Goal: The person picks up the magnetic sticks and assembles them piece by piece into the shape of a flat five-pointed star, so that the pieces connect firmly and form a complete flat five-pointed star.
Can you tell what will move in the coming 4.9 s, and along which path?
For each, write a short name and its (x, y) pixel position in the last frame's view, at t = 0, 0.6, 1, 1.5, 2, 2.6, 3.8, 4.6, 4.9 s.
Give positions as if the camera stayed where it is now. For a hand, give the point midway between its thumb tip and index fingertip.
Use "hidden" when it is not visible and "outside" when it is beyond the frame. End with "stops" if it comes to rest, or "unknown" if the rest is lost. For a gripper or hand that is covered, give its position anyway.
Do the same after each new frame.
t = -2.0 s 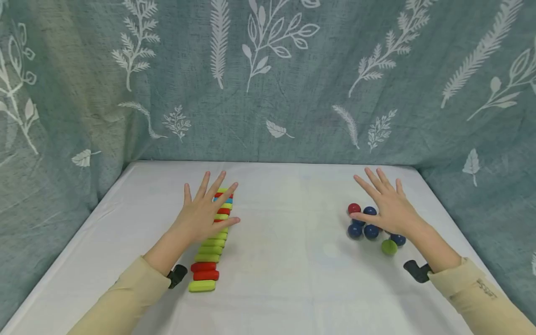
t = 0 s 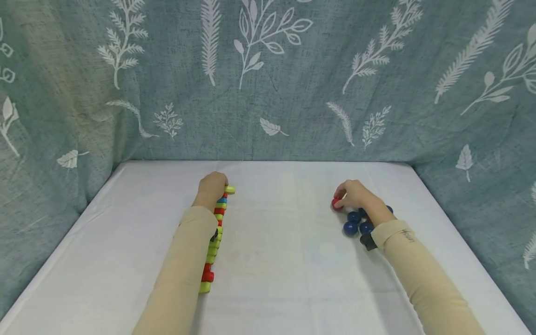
red magnetic ball: (337, 204) (317, 206) (306, 209) (297, 213) (288, 215) stops
lime green magnetic stick: (229, 190) (248, 196) (258, 203) (265, 208) (275, 214) (276, 216) (284, 228) stops
left hand: (217, 187) (236, 194) (245, 202) (254, 207) (262, 212) (263, 215) (212, 189) (208, 191) (208, 194)
right hand: (323, 201) (305, 203) (295, 205) (286, 208) (279, 210) (279, 209) (276, 208) stops

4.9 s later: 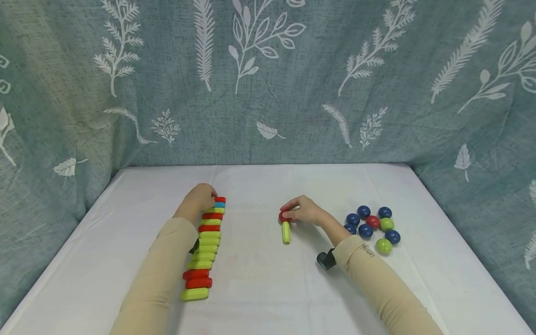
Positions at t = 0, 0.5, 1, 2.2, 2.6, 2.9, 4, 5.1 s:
red magnetic ball: (285, 218) (284, 218) (285, 217) (284, 217) (284, 217) (280, 217) (274, 219) (265, 216)
lime green magnetic stick: (286, 233) (286, 232) (287, 232) (289, 232) (289, 232) (289, 230) (289, 226) (280, 218)
red magnetic stick: (219, 199) (220, 196) (243, 201) (272, 218) (273, 219) (271, 221) (266, 233) (263, 233)
left hand: (206, 198) (208, 196) (231, 203) (260, 217) (263, 216) (264, 215) (266, 217) (258, 214)
right hand: (272, 212) (272, 211) (273, 211) (273, 211) (275, 210) (286, 202) (352, 193) (369, 206)

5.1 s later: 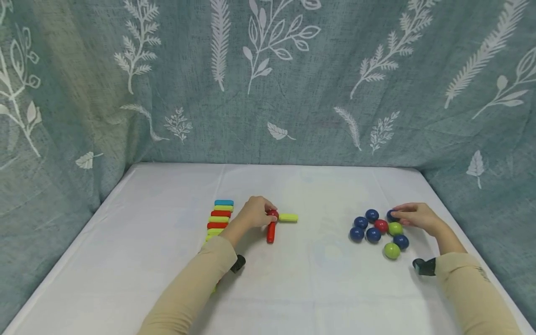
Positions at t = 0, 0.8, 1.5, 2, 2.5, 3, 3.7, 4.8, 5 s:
red magnetic ball: (273, 216) (272, 216) (271, 215) (271, 223) (273, 232) (278, 238) (280, 240) (273, 244) (273, 244)
lime green magnetic stick: (288, 218) (287, 217) (287, 216) (285, 217) (281, 221) (279, 223) (279, 224) (272, 228) (272, 228)
red magnetic stick: (271, 233) (271, 232) (270, 233) (277, 239) (287, 243) (295, 241) stops
dark blue magnetic ball: (393, 216) (341, 203) (303, 215) (296, 209) (289, 209) (278, 209) (279, 211) (275, 214) (275, 214)
light blue magnetic stick: (224, 203) (224, 203) (224, 203) (224, 203) (224, 203) (224, 203) (224, 203) (231, 199) (243, 196)
left hand: (266, 213) (266, 213) (265, 213) (263, 222) (265, 231) (270, 236) (219, 194) (219, 196) (230, 195)
right hand: (378, 210) (328, 197) (291, 210) (290, 204) (287, 226) (288, 238) stops

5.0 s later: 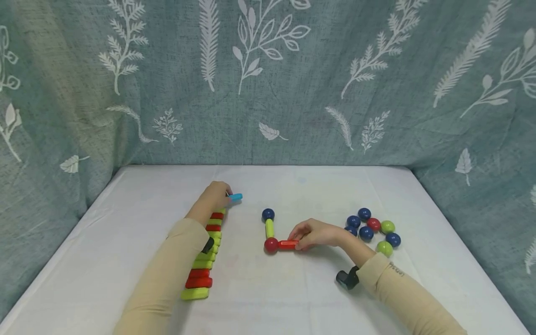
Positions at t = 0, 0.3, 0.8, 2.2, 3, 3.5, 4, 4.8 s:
light blue magnetic stick: (234, 197) (258, 199) (278, 203) (271, 205) stops
lime green magnetic ball: (388, 228) (388, 228) (388, 228) (388, 228) (388, 225) (387, 223) (379, 207) (289, 202)
left hand: (222, 197) (244, 200) (265, 202) (258, 208) (258, 209) stops
right hand: (282, 242) (281, 242) (281, 242) (357, 217) (376, 222) (374, 220) (363, 205) (279, 200)

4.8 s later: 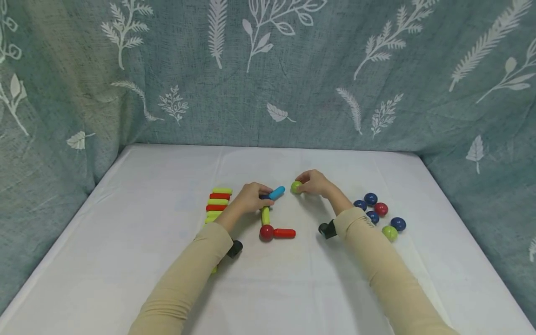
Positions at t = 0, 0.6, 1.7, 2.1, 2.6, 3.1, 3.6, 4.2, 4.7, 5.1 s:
red magnetic ball: (266, 234) (266, 234) (283, 237) (303, 231) (312, 227) stops
lime green magnetic stick: (265, 217) (265, 217) (274, 223) (287, 224) (295, 226) stops
red magnetic stick: (285, 234) (285, 234) (297, 230) (312, 218) (315, 211) stops
dark blue magnetic ball: (265, 198) (265, 198) (264, 205) (271, 218) (278, 223) stops
light blue magnetic stick: (276, 194) (277, 193) (273, 197) (268, 201) (269, 207) (270, 212) stops
lime green magnetic ball: (296, 187) (289, 185) (279, 185) (265, 191) (262, 197) stops
lime green magnetic stick: (222, 191) (222, 191) (222, 191) (222, 191) (222, 191) (222, 191) (224, 191) (232, 180) (271, 181) (274, 187)
left hand: (263, 196) (263, 196) (262, 205) (264, 219) (269, 224) (255, 204) (210, 185) (220, 180) (257, 183) (261, 189)
right hand: (286, 185) (279, 182) (290, 227) (301, 214) (297, 223) stops

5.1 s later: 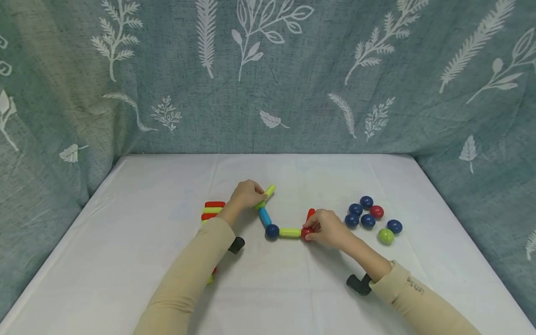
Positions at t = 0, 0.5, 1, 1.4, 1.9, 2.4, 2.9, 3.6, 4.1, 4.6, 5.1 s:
red magnetic ball: (307, 234) (307, 234) (307, 234) (307, 234) (307, 234) (307, 234) (307, 234) (307, 234) (307, 234) (306, 236) (312, 222)
dark blue magnetic ball: (394, 227) (394, 227) (394, 227) (394, 227) (393, 227) (378, 200) (297, 192) (283, 187) (283, 190) (283, 190) (276, 190)
right hand: (293, 231) (294, 231) (332, 216) (377, 213) (376, 220) (361, 197) (286, 186) (269, 184) (276, 189) (290, 228) (296, 217)

